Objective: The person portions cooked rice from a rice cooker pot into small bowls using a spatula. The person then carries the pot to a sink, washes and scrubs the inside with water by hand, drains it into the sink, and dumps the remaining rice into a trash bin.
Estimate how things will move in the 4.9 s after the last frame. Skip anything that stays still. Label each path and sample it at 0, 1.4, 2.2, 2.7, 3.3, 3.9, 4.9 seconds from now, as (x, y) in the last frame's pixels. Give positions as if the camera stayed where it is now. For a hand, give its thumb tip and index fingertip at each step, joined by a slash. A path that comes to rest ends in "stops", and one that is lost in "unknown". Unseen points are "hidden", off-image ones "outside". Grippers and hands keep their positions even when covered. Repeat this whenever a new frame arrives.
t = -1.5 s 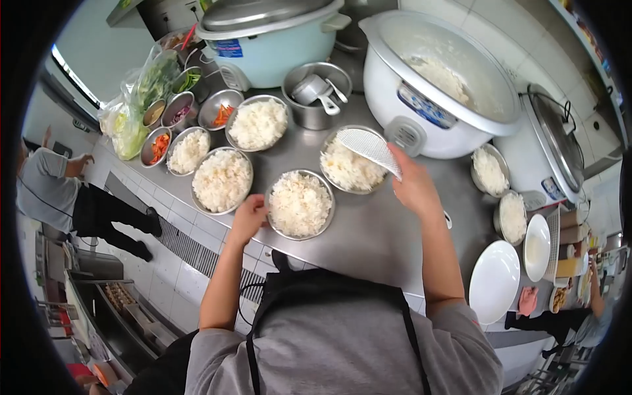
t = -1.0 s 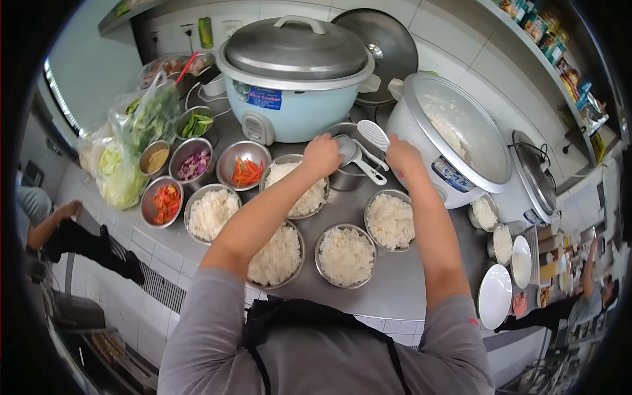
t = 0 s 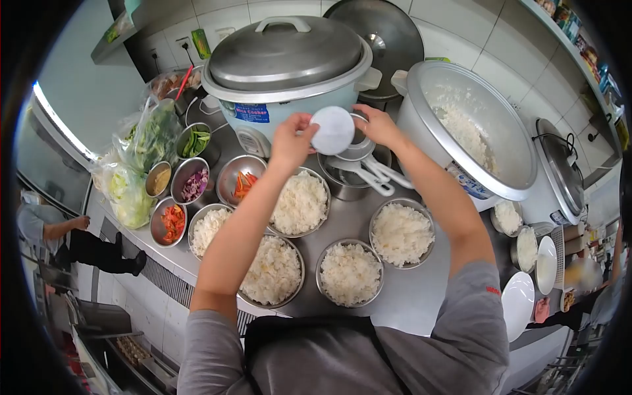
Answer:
smooth white rice paddle: hidden hidden (265, 21) outside (491, 82) (330, 43) (283, 65)
small metal molding bowl: (332, 130) (134, 309) (113, 290) (116, 267) (115, 273) (167, 165) (183, 66)
steel rice cooker lid with white handle: (286, 52) (286, 52) (266, 53) (429, 34) (476, 112) (468, 101) (468, 101)
left hand: (320, 123)/(314, 119) (127, 317)/(133, 295) (113, 314)/(118, 292) (112, 292)/(119, 267) (109, 297)/(115, 264) (148, 183)/(175, 156) (161, 71)/(182, 51)
right hand: (349, 123)/(353, 111) (369, 146)/(370, 142) (285, 21)/(283, 16) (465, 7)/(462, 3) (508, 94)/(509, 92) (353, 37)/(337, 29) (289, 63)/(288, 64)

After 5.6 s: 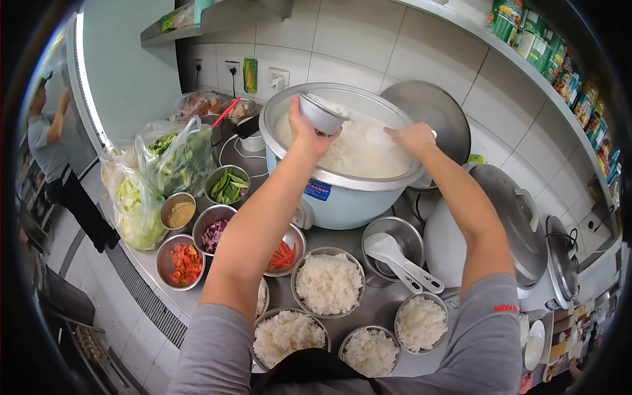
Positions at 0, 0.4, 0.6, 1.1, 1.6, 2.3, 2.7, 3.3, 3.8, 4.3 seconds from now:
smooth white rice paddle: (386, 136) (373, 157) (371, 163) (346, 139) (358, 118) (377, 83) (377, 83) (347, 79) (351, 139) (458, 155)
small metal molding bowl: (322, 114) (298, 105) (279, 108) (277, 108) (334, 117) (332, 111) (334, 115) (331, 111) (330, 156) (309, 266)
left hand: (294, 93)/(315, 98) (268, 86)/(290, 87) (247, 91)/(271, 88) (246, 93)/(270, 88) (307, 101)/(325, 102) (306, 93)/(330, 92) (308, 97)/(333, 97) (301, 92)/(323, 90) (290, 134)/(330, 122) (265, 253)/(311, 231)
right hand: (400, 136)/(391, 129) (387, 158)/(376, 148) (382, 166)/(372, 153) (355, 139)/(353, 137) (374, 129)/(373, 115) (385, 118)/(377, 100) (391, 108)/(380, 85) (388, 102)/(368, 76) (402, 166)/(373, 137) (463, 191)/(467, 163)

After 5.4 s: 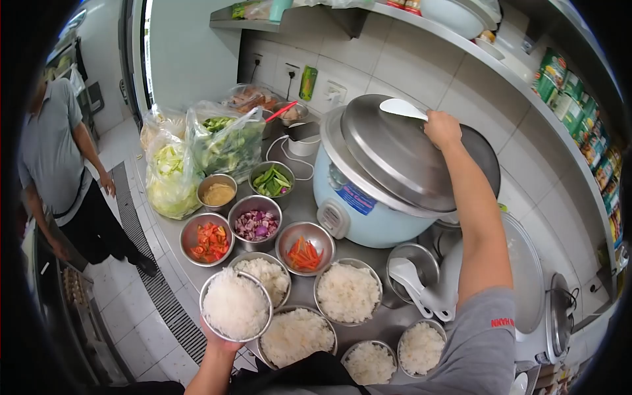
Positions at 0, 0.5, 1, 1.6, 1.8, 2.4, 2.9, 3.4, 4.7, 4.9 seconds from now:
smooth white rice paddle: (409, 110) (391, 99) (350, 276) (498, 372) outside hidden outside outside (510, 364) (476, 280)
small metal molding bowl: (236, 305) (257, 272) (312, 288) (412, 363) (446, 392) outside outside outside (454, 359) (432, 292)
steel rice cooker lid with white handle: (407, 151) (393, 152) (398, 150) stops
left hand: (207, 287)/(230, 271) (223, 251)/(253, 239) (283, 265)/(319, 260) (429, 360)/(446, 359) (461, 384)/(469, 387) outside outside outside (465, 371)/(466, 358) (450, 288)/(448, 285)
right hand: (428, 122)/(432, 118) (402, 115)/(407, 101) (379, 301)/(372, 270) (482, 389)/(503, 373) outside unknown

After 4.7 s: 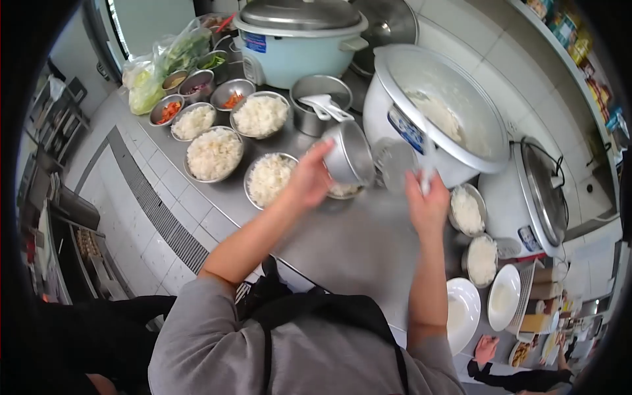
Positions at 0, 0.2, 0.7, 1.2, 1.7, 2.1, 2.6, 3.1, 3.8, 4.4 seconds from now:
smooth white rice paddle: (428, 163) (342, 61) (337, 71) (337, 93) hidden hidden hidden hidden hidden hidden
small metal molding bowl: (349, 154) (310, 85) (319, 93) stops
steel bowl of rice: (467, 209) (467, 209) (467, 209) (467, 209) (467, 209) (451, 217) (381, 233) (363, 229) stops
steel bowl of rice: (481, 260) (481, 260) (481, 260) (481, 260) (481, 260) (481, 260) (481, 260) (468, 255) (417, 253) (417, 253)
large white plate: (459, 314) (459, 314) (459, 314) (459, 314) (459, 314) (451, 319) (447, 319) (444, 321) (469, 266) (469, 266)
large rice cooker inner pot: (441, 106) (441, 106) (441, 106) (441, 106) (441, 106) (441, 106) (441, 106) (441, 106) (441, 106) (456, 79)
left hand: (329, 137)/(343, 135) (302, 62)/(311, 67) (262, 76)/(269, 73) (259, 160)/(265, 157) (447, 233)/(440, 231) (440, 218)/(436, 211) (401, 220)/(405, 206) (460, 247)/(463, 228) (428, 215)/(427, 214) (249, 254)/(256, 257)
right hand: (410, 172)/(417, 178) (346, 82)/(355, 81) (347, 74)/(349, 75) (316, 107)/(321, 108) (482, 342)/(487, 347) (460, 349)/(461, 353) (460, 346)/(461, 348) (457, 349)/(458, 353) (507, 215)/(500, 209) (528, 68)/(524, 72)

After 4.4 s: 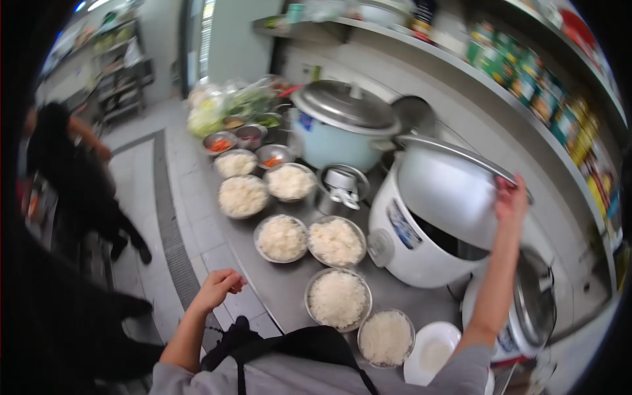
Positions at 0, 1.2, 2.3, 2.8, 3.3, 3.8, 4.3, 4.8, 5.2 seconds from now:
large rice cooker inner pot: (459, 188) (267, 161) (268, 160) (252, 147) (234, 157) (175, 129) (186, 84) (200, 66) (185, 56)
left hand: (239, 274)/(243, 280) (169, 149)/(177, 151) (174, 167)/(184, 169) (165, 166)/(175, 166) (193, 141)/(183, 143) (169, 81)/(164, 80) (163, 51)/(162, 48) (181, 33)/(180, 33) (181, 21)/(180, 21)
right hand: (516, 172)/(512, 175) (292, 61)/(282, 70) (221, 72)/(235, 66) (263, 36)/(263, 44) (295, 128)/(288, 132) (197, 143)/(196, 155) (185, 108)/(184, 117) (198, 71)/(196, 77) (210, 48)/(205, 54)

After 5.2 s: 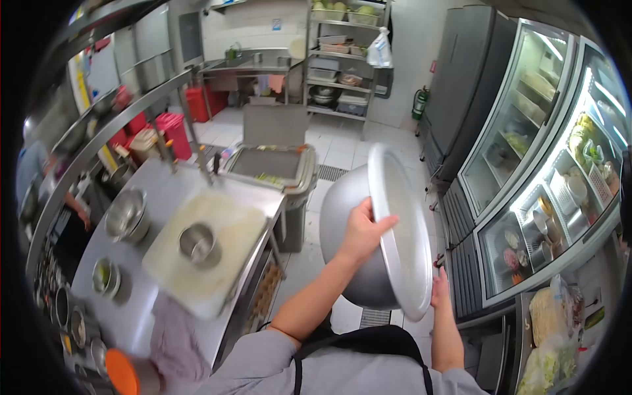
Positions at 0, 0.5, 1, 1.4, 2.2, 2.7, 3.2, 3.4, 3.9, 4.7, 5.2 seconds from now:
large rice cooker inner pot: (377, 234) (378, 129) (351, 93) (301, 77) (235, 78) (211, 80) (198, 78) (194, 77) (190, 68) (200, 58) (209, 50)
chrome faucet lever: hidden hidden hidden hidden hidden (239, 60) (239, 60) (239, 60) (239, 60) (239, 60) (229, 48)
left hand: (399, 219)/(397, 206) (380, 111)/(376, 110) (336, 81)/(335, 82) (287, 70)/(286, 71) (223, 67)/(222, 69) (201, 66)/(200, 68) (188, 67)/(186, 69) (184, 66)/(183, 67) (187, 54)/(186, 54) (196, 43)/(195, 45) (203, 38)/(203, 39)
right hand: (441, 268)/(424, 270) (435, 283)/(434, 289) (418, 130)/(420, 132) (375, 139)/(376, 141) (294, 108)/(294, 109) (252, 88)/(254, 89) (232, 63)/(232, 63) (240, 58)/(240, 59) (232, 64)/(234, 62) (233, 63)/(235, 63) (227, 55)/(226, 56)

